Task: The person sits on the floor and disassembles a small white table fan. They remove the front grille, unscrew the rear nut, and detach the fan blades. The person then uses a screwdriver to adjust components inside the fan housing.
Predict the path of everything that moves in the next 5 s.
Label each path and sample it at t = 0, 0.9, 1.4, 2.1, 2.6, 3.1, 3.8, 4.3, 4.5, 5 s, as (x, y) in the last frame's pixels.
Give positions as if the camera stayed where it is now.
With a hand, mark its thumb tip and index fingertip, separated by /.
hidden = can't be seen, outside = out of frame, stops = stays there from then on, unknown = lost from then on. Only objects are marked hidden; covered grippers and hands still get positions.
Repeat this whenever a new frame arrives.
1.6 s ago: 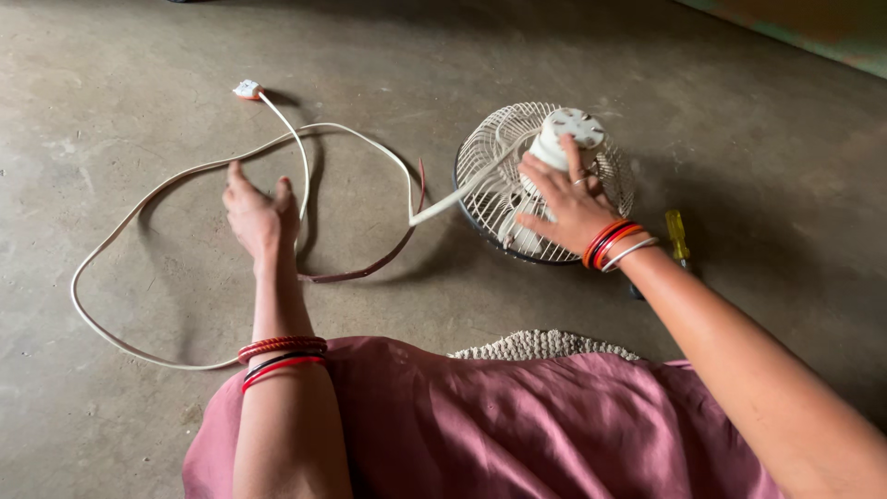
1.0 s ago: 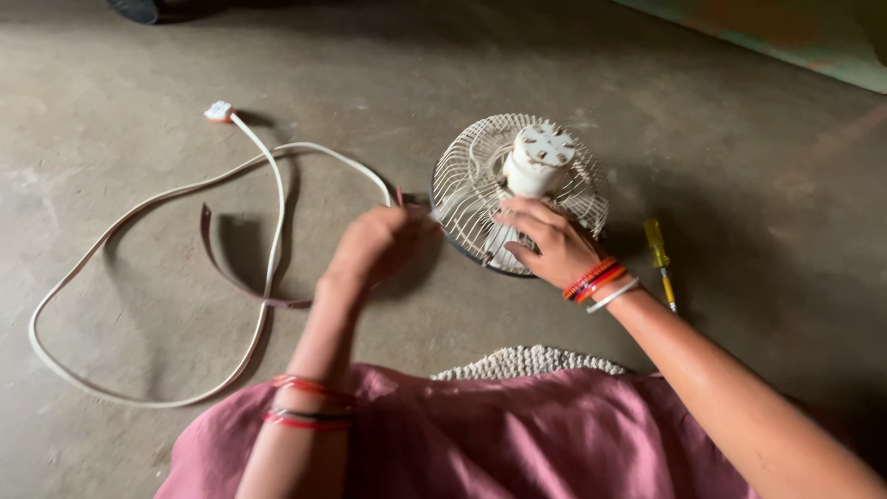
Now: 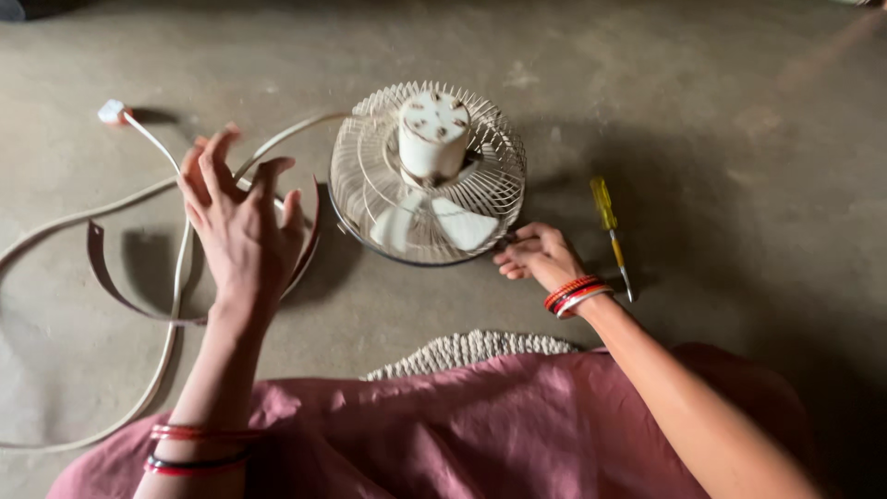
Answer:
small white table fan: (428, 173) (427, 169) (399, 175) (240, 190) (156, 201) (329, 146) (353, 135) (369, 126) (363, 124) (359, 134)
yellow screwdriver: (610, 233) (610, 233) (610, 233) (610, 233) (610, 233) (610, 233) (604, 218) (590, 201) (578, 197) (544, 205)
left hand: (298, 203)/(290, 168) (403, 256)/(433, 202) (396, 266)/(370, 181) (376, 279)/(296, 173) (359, 258)/(285, 159) (350, 226)/(271, 141) (334, 236)/(232, 163) (353, 235)/(245, 154) (343, 237)/(246, 154) (354, 237)/(298, 155)
right hand: (513, 247)/(515, 239) (492, 239)/(519, 185) (485, 242)/(518, 179) (364, 194)/(384, 111) (342, 191)/(360, 115) (500, 184)/(509, 179) (607, 209)/(594, 208) (607, 205)/(593, 194) (590, 201)/(584, 192) (559, 226)/(538, 185)

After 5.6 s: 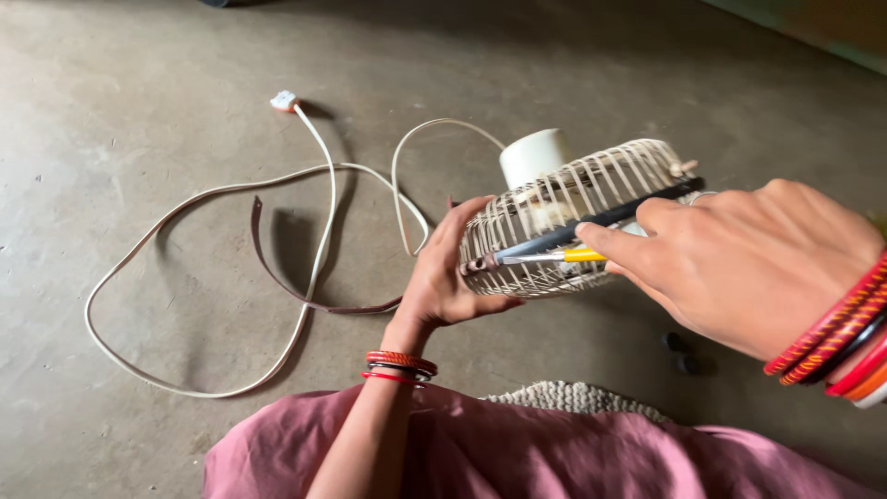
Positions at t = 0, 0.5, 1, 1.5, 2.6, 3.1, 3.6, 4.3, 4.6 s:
small white table fan: (571, 215) (556, 218) (552, 218) (539, 222) (560, 173) (556, 181) (562, 185) (562, 178) (568, 178)
yellow screwdriver: (589, 255) (521, 230) (516, 240) (496, 235) (533, 270) (622, 259) (598, 252) (506, 259) (661, 201)
left hand: (519, 297)/(488, 197) (509, 301)/(484, 197) (510, 301)/(485, 193) (516, 309)/(483, 186) (536, 266)/(471, 188) (541, 269)/(480, 185) (543, 277)/(488, 186) stops
right hand: (631, 267)/(601, 233) (604, 241)/(557, 219) (602, 251)/(578, 238) (595, 240)/(575, 225) (551, 272)/(586, 288) (577, 243)/(589, 252) (573, 250)/(588, 256) (559, 268)/(553, 252) (563, 255)/(563, 245)

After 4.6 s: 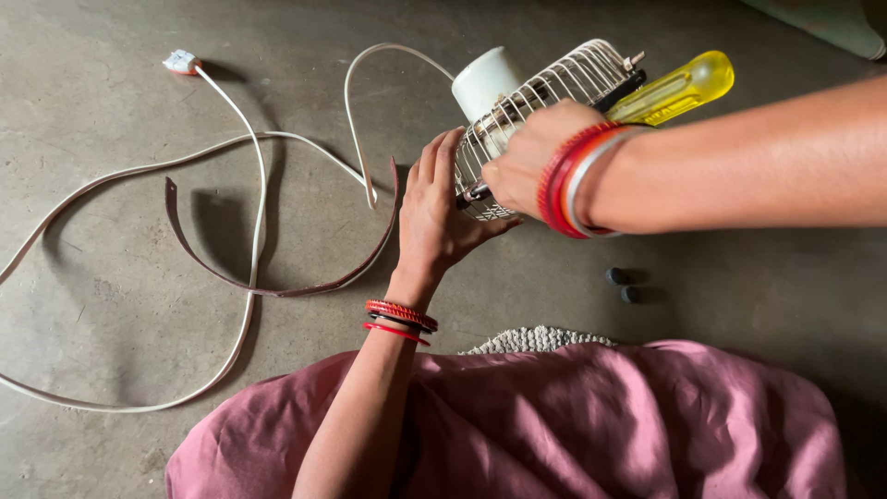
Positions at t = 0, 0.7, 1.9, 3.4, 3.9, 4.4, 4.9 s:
small white table fan: (534, 114) (531, 112) (545, 117) (522, 127) (523, 134) (533, 130) (535, 136)
yellow screwdriver: (644, 105) (482, 191) (650, 147) outside (522, 78) (545, 60) (548, 80)
left hand: (514, 219)/(456, 128) (512, 219)/(455, 129) (506, 225)/(462, 127) (501, 192)/(436, 97) (497, 201)/(436, 100) (496, 212)/(444, 107) (491, 216)/(446, 108)
right hand: (537, 190)/(534, 181) (561, 209)/(559, 207) (528, 206)/(528, 201) (588, 81)/(523, 94) (571, 80)/(580, 43) (641, 32)/(570, 12) (641, 61)/(567, 38)

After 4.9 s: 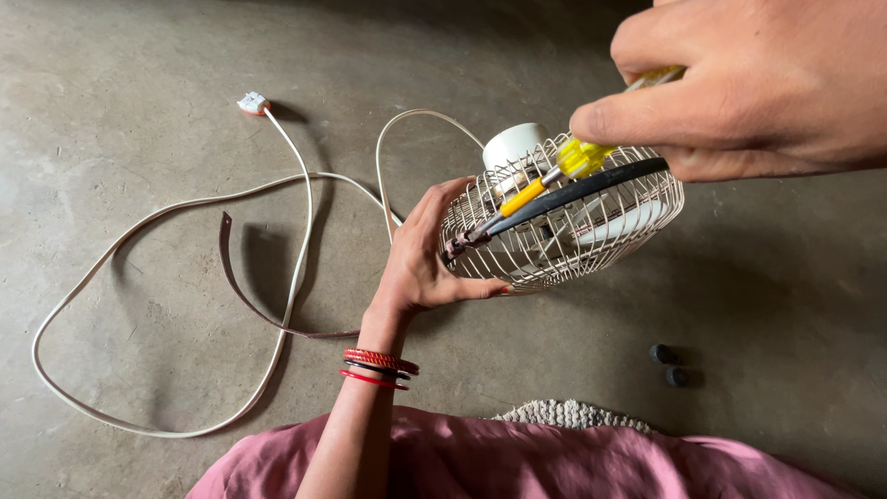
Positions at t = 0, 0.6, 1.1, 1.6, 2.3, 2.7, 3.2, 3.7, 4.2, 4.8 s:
small white table fan: (557, 211) (562, 218) (559, 212) (562, 211) (601, 215) (585, 215) (616, 234) (643, 231) (645, 230) (638, 234)
yellow screwdriver: (568, 164) (563, 174) (577, 191) (574, 201) (640, 266) (663, 218) (716, 181) (755, 201) (724, 200) (745, 191)
left hand: (507, 286)/(469, 178) (506, 290)/(474, 181) (504, 291)/(472, 178) (524, 301)/(488, 175) (558, 309)/(528, 194) (548, 283)/(509, 164) (606, 299)/(591, 162) (621, 287)/(637, 162) (626, 281)/(642, 156) (627, 275)/(620, 192)
right hand: (667, 154)/(590, 125) (634, 174)/(577, 139) (667, 180)/(593, 160) (672, 157)/(565, 167) (672, 273)/(694, 253) (702, 232)/(694, 212) (766, 200)/(724, 166) (793, 215)/(782, 193) (769, 218)/(763, 222) (795, 222)/(742, 168)

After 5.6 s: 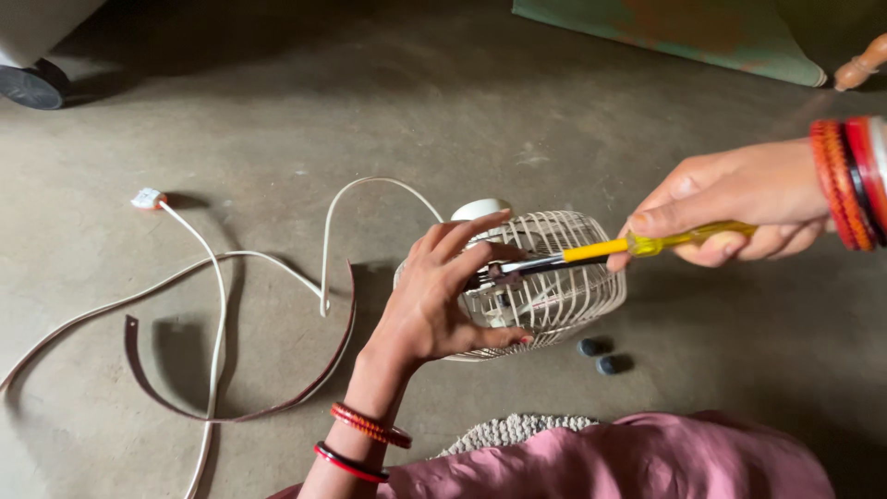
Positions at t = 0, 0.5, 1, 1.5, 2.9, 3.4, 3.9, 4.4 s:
small white table fan: (524, 280) (539, 284) (531, 289) (537, 295) (528, 281) (529, 285) (534, 289) (525, 286)
yellow screwdriver: (631, 245) (611, 242) (638, 286) (618, 263) (599, 265) (632, 273) (587, 274) (566, 268)
left hand: (522, 340)/(513, 244) (531, 354)/(498, 218) (523, 361)/(497, 230) (525, 367)/(515, 239) (522, 345)/(491, 215) (520, 348)/(492, 220) (518, 361)/(493, 227) (512, 351)/(479, 224)
right hand: (633, 225)/(628, 250) (656, 245)/(621, 207) (626, 268)/(662, 308) (659, 277)/(633, 243) (625, 273)/(607, 233) (605, 266)/(628, 290) (589, 278)/(599, 290) (599, 262)/(579, 234)

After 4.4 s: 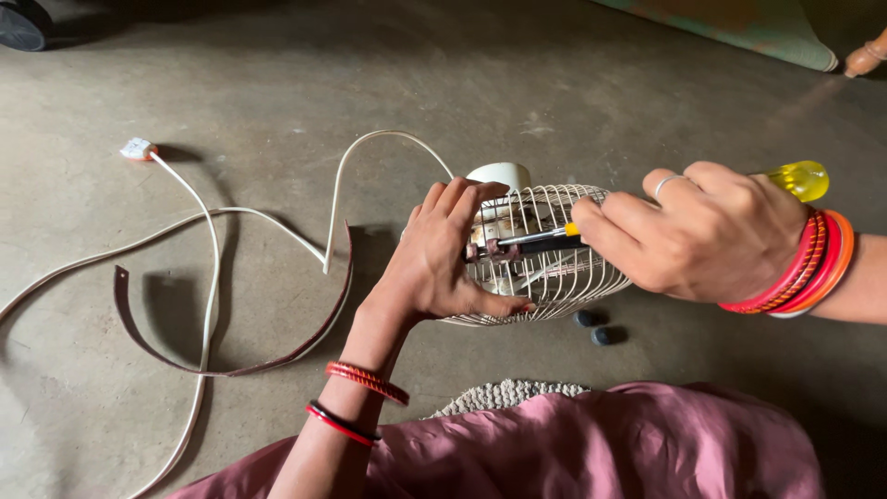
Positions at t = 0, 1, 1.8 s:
small white table fan: (534, 249) (465, 279) (451, 296)
yellow screwdriver: (579, 227) (497, 236) (408, 209)
left hand: (519, 313)/(491, 186) (374, 323)/(393, 190) (328, 250)/(328, 221)
right hand: (613, 221)/(594, 193) (491, 249)/(492, 248) (409, 218)/(437, 233)

